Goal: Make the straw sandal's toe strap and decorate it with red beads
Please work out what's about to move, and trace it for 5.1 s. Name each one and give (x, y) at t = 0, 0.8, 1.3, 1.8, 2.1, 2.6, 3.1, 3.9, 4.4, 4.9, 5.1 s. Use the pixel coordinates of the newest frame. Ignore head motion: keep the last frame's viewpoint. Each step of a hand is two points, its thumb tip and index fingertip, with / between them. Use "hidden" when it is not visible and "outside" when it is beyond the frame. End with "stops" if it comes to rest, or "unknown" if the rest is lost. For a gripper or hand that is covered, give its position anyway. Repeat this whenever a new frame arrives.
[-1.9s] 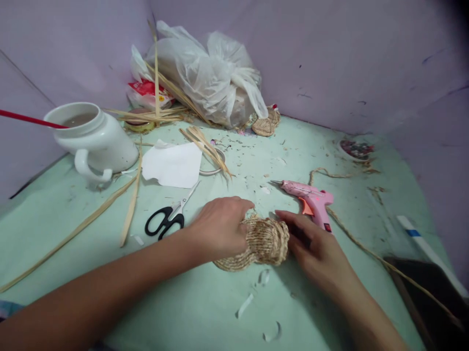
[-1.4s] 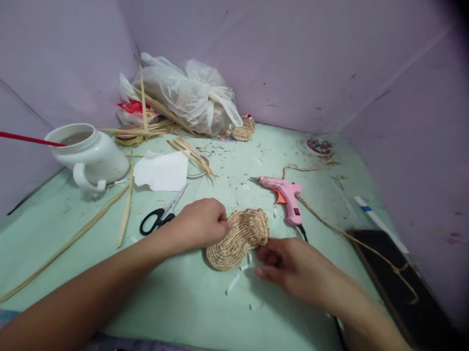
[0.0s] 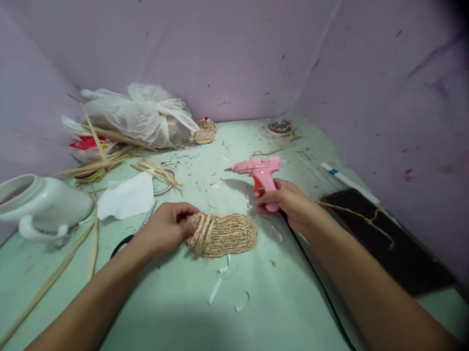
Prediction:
woven straw sandal: (222, 235) (209, 226) (210, 228) (210, 227) (210, 227) (210, 227) (212, 227) (211, 227) (210, 227) (205, 231) (205, 232)
pink hot glue gun: (262, 174) (254, 214) (251, 216) (256, 216) (257, 217) (255, 220) (267, 213) (280, 186) (274, 192) stops
left hand: (201, 226)/(203, 222) (192, 213)/(190, 211) (193, 215)/(191, 213) (193, 215)/(190, 213) (191, 216)/(190, 212) (192, 215)/(190, 213) (191, 216)/(190, 214) (193, 218)/(190, 217) (188, 219)/(195, 213) (190, 223)/(198, 218) (188, 224)/(198, 220)
right hand: (257, 197)/(255, 190) (259, 225)/(251, 230) (254, 226)/(242, 224) (259, 227)/(244, 226) (263, 226)/(255, 232) (260, 229)/(254, 234) (268, 222)/(257, 224) (277, 189)/(273, 201) (230, 210)/(225, 208) (217, 221)/(206, 217) (216, 221)/(205, 219)

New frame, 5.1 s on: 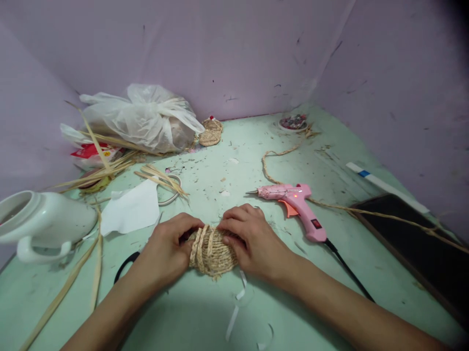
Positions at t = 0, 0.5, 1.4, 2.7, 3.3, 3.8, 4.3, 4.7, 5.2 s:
woven straw sandal: (216, 250) (216, 250) (215, 254) (213, 238) (217, 229) (231, 252) (242, 251) (227, 264) (228, 272)
left hand: (197, 241)/(207, 235) (198, 242)/(207, 236) (177, 257)/(186, 257) (184, 248)/(188, 240) (188, 236)/(185, 228) (189, 241)/(188, 221) (189, 243)/(190, 246) (186, 259)/(195, 251) (187, 261)/(199, 259)
right hand: (228, 237)/(216, 234) (229, 238)/(216, 235) (234, 277)/(229, 277) (226, 253)/(226, 252) (221, 251)/(226, 206) (219, 252)/(221, 232) (229, 245)/(226, 245) (224, 257)/(226, 250) (220, 264)/(224, 258)

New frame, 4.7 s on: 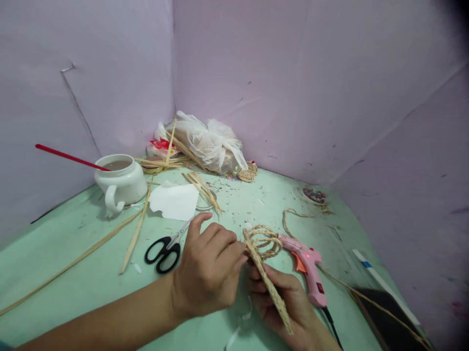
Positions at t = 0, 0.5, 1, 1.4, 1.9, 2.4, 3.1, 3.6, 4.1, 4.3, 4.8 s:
woven straw sandal: (265, 272) (264, 278) (267, 278) (268, 281) (273, 275) (267, 278) (267, 280) (258, 271) (256, 280) (257, 278) (261, 273)
left hand: (240, 253)/(247, 251) (239, 256)/(247, 258) (239, 252)/(244, 259) (240, 251)/(239, 252) (243, 248)/(239, 255) (237, 253)/(243, 258) (240, 244)/(237, 252) (252, 268)/(240, 275) (245, 290)/(227, 302) (241, 274)/(228, 283) (241, 256)/(244, 260)
right hand: (261, 267)/(256, 265) (257, 270)/(256, 270) (263, 272)/(259, 273) (267, 275)/(259, 271) (270, 266)/(266, 267) (263, 269)/(254, 258) (266, 270)/(257, 260) (259, 263)/(250, 242) (266, 260)/(267, 253) (269, 259)/(266, 255) (272, 254)/(264, 254)

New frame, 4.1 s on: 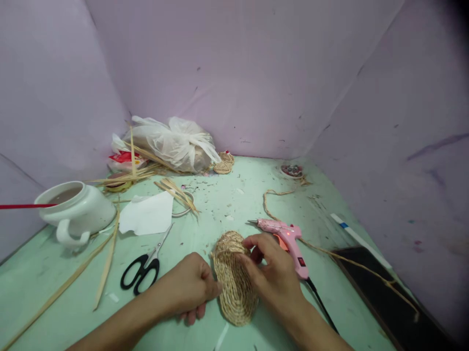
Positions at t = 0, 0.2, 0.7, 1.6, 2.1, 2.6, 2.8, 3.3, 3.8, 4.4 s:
woven straw sandal: (234, 278) (234, 276) (237, 269) (247, 271) (235, 285) (237, 284) (236, 284) (235, 285) (235, 289) (244, 290)
left hand: (226, 290)/(207, 309) (220, 275)/(207, 289) (217, 258)/(221, 261) (233, 292)/(228, 299) (213, 298)/(231, 293) (229, 310)/(233, 302) (229, 308)/(234, 301) (225, 306)/(230, 302) (229, 309)/(233, 304) (214, 305)/(231, 289)
right hand: (243, 254)/(242, 247) (244, 253)/(240, 250) (247, 247)/(237, 250) (233, 287)/(233, 288) (238, 302)/(237, 294) (238, 294)/(238, 299) (242, 294)/(239, 300) (240, 297)/(233, 308) (238, 297)/(241, 295) (250, 285)/(252, 296)

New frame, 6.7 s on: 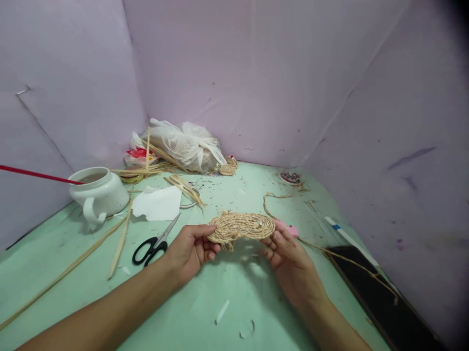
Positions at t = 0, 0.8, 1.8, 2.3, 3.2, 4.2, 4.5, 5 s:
woven straw sandal: (241, 228) (246, 243) (249, 246) (244, 239) (238, 232) (239, 239) (242, 265) (248, 253)
small white paper scrap: hidden hidden (275, 253) (267, 242) (296, 265) hidden hidden hidden
left hand: (216, 230)/(219, 228) (220, 234)/(218, 239) (230, 243)/(222, 251) (223, 234)/(215, 241) (219, 228)/(210, 235) (216, 230)/(210, 240) (222, 236)/(221, 245) (150, 256)/(167, 239)
right hand: (277, 231)/(269, 223) (268, 252)/(274, 222) (263, 262)/(262, 235) (288, 228)/(296, 223) (309, 256)/(313, 285) (293, 239)/(293, 223) (246, 267)/(238, 264) (251, 253)/(246, 238)

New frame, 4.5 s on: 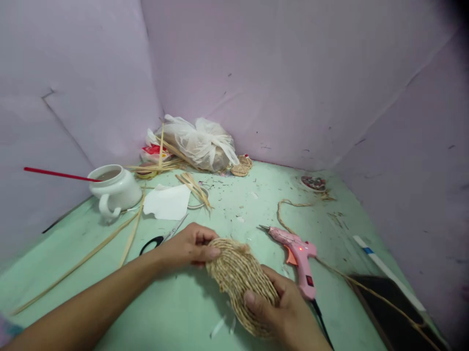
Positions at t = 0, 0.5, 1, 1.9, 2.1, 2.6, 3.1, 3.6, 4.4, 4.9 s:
woven straw sandal: (243, 287) (252, 273) (243, 297) (246, 258) (253, 258) (272, 261) (262, 258) (264, 264) (256, 267) (255, 269)
black-handled scissors: (161, 241) (169, 243) (195, 234) (207, 235) (210, 242) (212, 249) (219, 257) (219, 258) (214, 253) (215, 253)
left hand: (224, 251)/(223, 258) (154, 256)/(172, 240) (189, 242)/(197, 227) (215, 250)/(209, 227) (223, 258)/(215, 234) (216, 266)/(217, 248) (206, 274)/(220, 241) (206, 273)/(220, 239) (201, 270)/(219, 236) (199, 270)/(219, 244)
right hand: (247, 292)/(240, 281) (255, 274)/(252, 253) (247, 292)/(244, 265) (293, 291)/(270, 244) (268, 296)/(264, 238) (266, 252)/(273, 226) (256, 250)/(268, 222) (252, 257)/(271, 227) (250, 259)/(265, 228) (251, 261)/(262, 232)

